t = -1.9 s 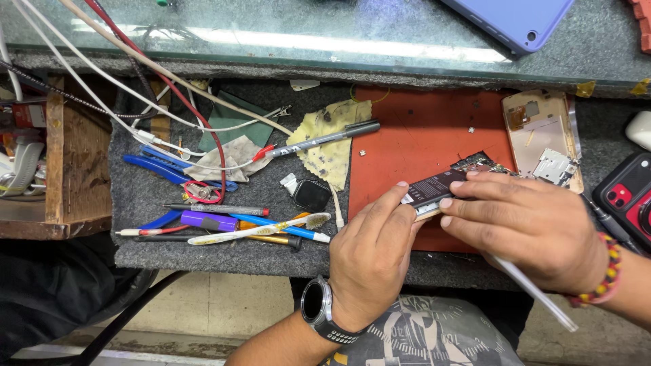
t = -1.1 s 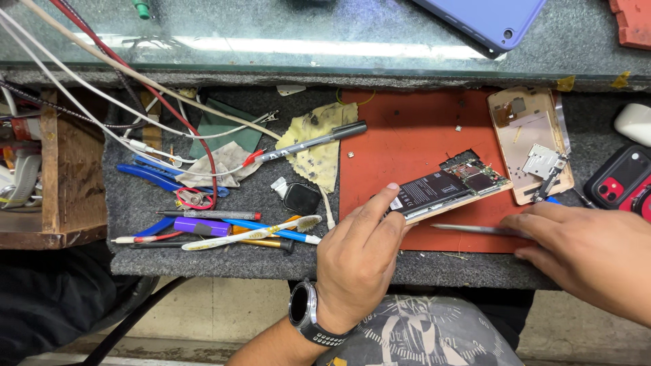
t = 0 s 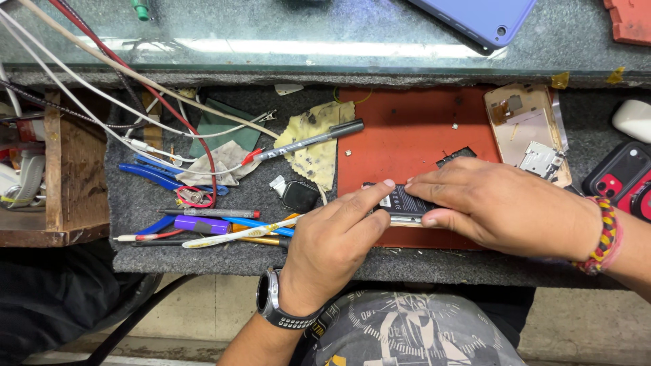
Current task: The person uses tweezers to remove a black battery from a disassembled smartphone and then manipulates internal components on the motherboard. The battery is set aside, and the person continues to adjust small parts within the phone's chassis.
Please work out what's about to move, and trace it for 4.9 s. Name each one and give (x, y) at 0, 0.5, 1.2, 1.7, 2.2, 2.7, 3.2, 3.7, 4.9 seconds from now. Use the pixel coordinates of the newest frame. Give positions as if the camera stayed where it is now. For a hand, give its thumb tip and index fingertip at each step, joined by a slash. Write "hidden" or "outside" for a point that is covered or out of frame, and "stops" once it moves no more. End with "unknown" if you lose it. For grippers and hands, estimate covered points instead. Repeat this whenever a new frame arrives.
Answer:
gold smartphone chassis: (423, 211) (421, 209) (420, 205) (437, 206) (438, 206) (439, 206) (433, 206) stops
metal tweezers: hidden hidden hidden (472, 229) (478, 236) (556, 261) (528, 243) (514, 246) (529, 246)
left hand: (375, 224)/(380, 215) (384, 218)/(380, 209) (402, 222)/(394, 201) (403, 220)/(394, 206) (396, 219)/(396, 208) (393, 217)/(396, 206) stops
right hand: (430, 226)/(415, 190) (424, 219)/(411, 185) (430, 212)/(420, 187) (480, 252)/(486, 235) (492, 255)/(493, 240) (566, 264)/(585, 202) (513, 246)/(519, 236) (485, 242)/(494, 236) (508, 246)/(520, 233)

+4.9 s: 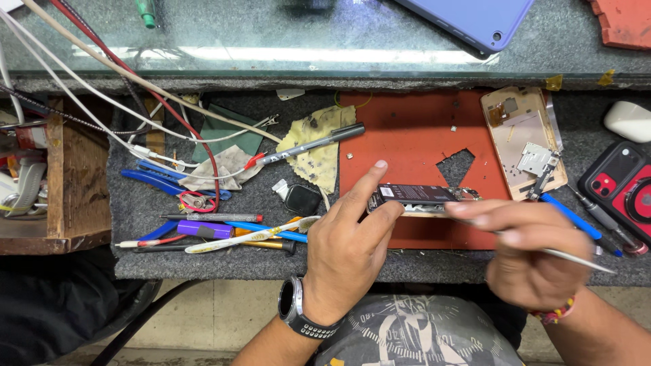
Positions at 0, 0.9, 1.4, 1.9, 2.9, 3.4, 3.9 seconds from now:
metal tweezers: (529, 244) (513, 260) (485, 248) (487, 244) (455, 235) (480, 238) (457, 249)
left hand: (391, 217)/(395, 206) (387, 219)/(394, 205) (387, 217)/(393, 203) (383, 218)/(392, 204) (385, 215)/(378, 206) stops
right hand: (509, 244)/(520, 232) (490, 262)/(501, 251) (464, 241)/(471, 242) (468, 246)/(477, 239) (438, 229)/(438, 228) (470, 241)/(478, 234) (442, 236)/(445, 241)

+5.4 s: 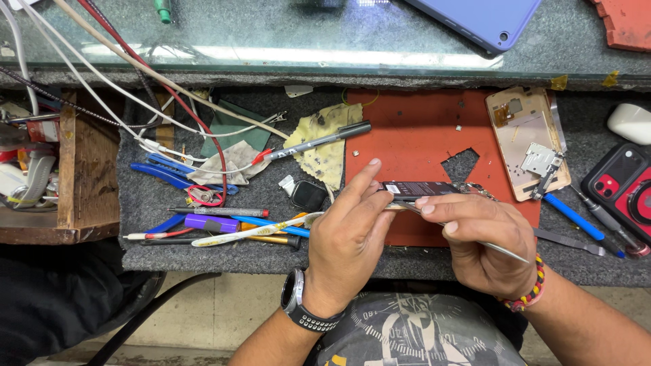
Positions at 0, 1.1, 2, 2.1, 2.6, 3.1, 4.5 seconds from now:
gold smartphone chassis: (433, 199) (440, 203) (429, 215) stops
metal tweezers: (461, 232) (476, 187) (436, 208) (433, 208) (429, 206) stops
left hand: (391, 211)/(389, 195) (391, 211)/(392, 195) (399, 219)/(405, 204) (403, 215)/(406, 201) (401, 213)/(409, 201) (401, 214)/(406, 204) (396, 216)/(400, 210)
right hand: (444, 224)/(458, 225) (450, 214)/(440, 188) (432, 219)/(422, 178) (430, 221)/(422, 183) (441, 219)/(421, 189) stops

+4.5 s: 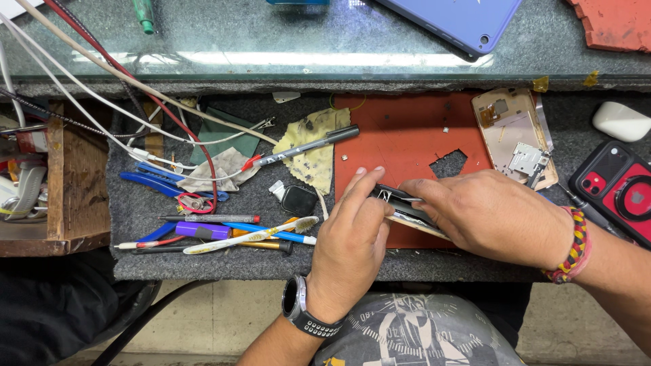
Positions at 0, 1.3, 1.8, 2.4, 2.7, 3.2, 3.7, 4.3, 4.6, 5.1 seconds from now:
left hand: (382, 216)/(385, 211) (385, 219)/(384, 206) (384, 220)/(384, 208) (383, 221)/(383, 210) (386, 218)/(385, 210) (392, 224)/(394, 203) (388, 216)/(394, 202) (386, 217)/(399, 207) (393, 222)/(399, 206) (386, 229)/(392, 227)
right hand: (424, 215)/(403, 185) (418, 209)/(397, 181) (420, 208)/(400, 180) (419, 208)/(399, 180) (417, 211)/(397, 178) (409, 217)/(402, 192) (411, 205)/(409, 185) stops

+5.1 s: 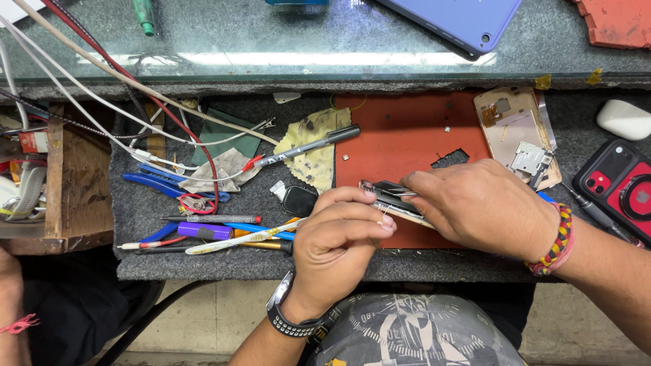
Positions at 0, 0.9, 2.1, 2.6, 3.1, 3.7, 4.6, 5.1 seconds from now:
gold smartphone chassis: (409, 213) (413, 218) (420, 221) (422, 220) (424, 221) (422, 221) (418, 223) (408, 213)
black phone battery: (401, 194) (403, 194) (406, 190) (407, 189) (409, 188) (408, 187) (409, 184) (408, 182)
metal tweezers: (408, 194) (408, 192) (414, 181) (416, 174) (418, 171) (418, 169) (419, 162) (419, 177)
left hand: (385, 229)/(390, 227) (384, 218)/(393, 204) (383, 218)/(400, 201) (379, 220)/(398, 199) (381, 221)/(399, 202) (381, 222)/(397, 205) (378, 222)/(394, 207) (375, 226)/(377, 189)
right hand: (412, 206)/(413, 190) (409, 206)/(417, 191) (415, 193)/(424, 188) (416, 185)/(419, 180) (415, 182)/(423, 182) (413, 181)/(422, 183) (414, 176)/(420, 177) (419, 191)/(421, 176)

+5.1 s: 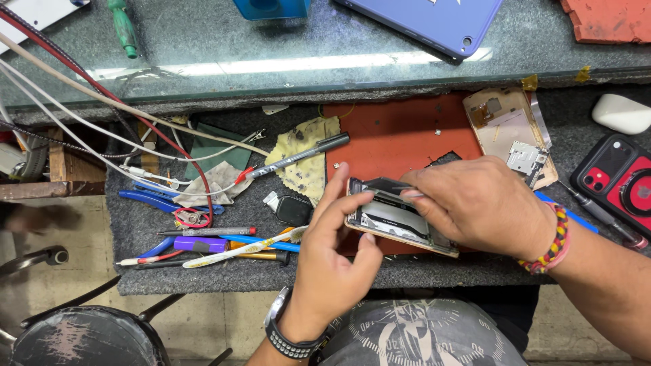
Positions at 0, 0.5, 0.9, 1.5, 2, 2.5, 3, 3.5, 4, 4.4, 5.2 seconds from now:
gold smartphone chassis: (401, 223) (388, 228) (393, 229) (396, 239) (399, 227) (376, 202) (387, 198) (389, 201) stops
black phone battery: (399, 191) (399, 191) (412, 189) (423, 194) (432, 175) (499, 137) (527, 201) (491, 215) (482, 207) stops
metal tweezers: (409, 186) (423, 183) (438, 167) (452, 158) (467, 134) (560, 105) (570, 182) (533, 209) (539, 270) (556, 278) (499, 248)
left hand: (368, 237)/(368, 199) (365, 218)/(342, 175) (366, 220)/(352, 178) (366, 226)/(359, 185) (361, 225)/(345, 182) (343, 203)/(318, 172) (357, 216)/(329, 173) (357, 231)/(340, 191) (359, 238)/(346, 194) (364, 238)/(362, 204) (355, 234)/(350, 199)
right hand: (409, 200)/(411, 185) (414, 195)/(410, 183) (431, 181)/(424, 181) (445, 171)/(427, 190) (468, 148)/(434, 155) (547, 119)/(514, 126) (545, 182)/(526, 182) (509, 212)/(517, 196) (545, 261)/(524, 237) (532, 291)/(520, 259) (470, 257)/(476, 249)

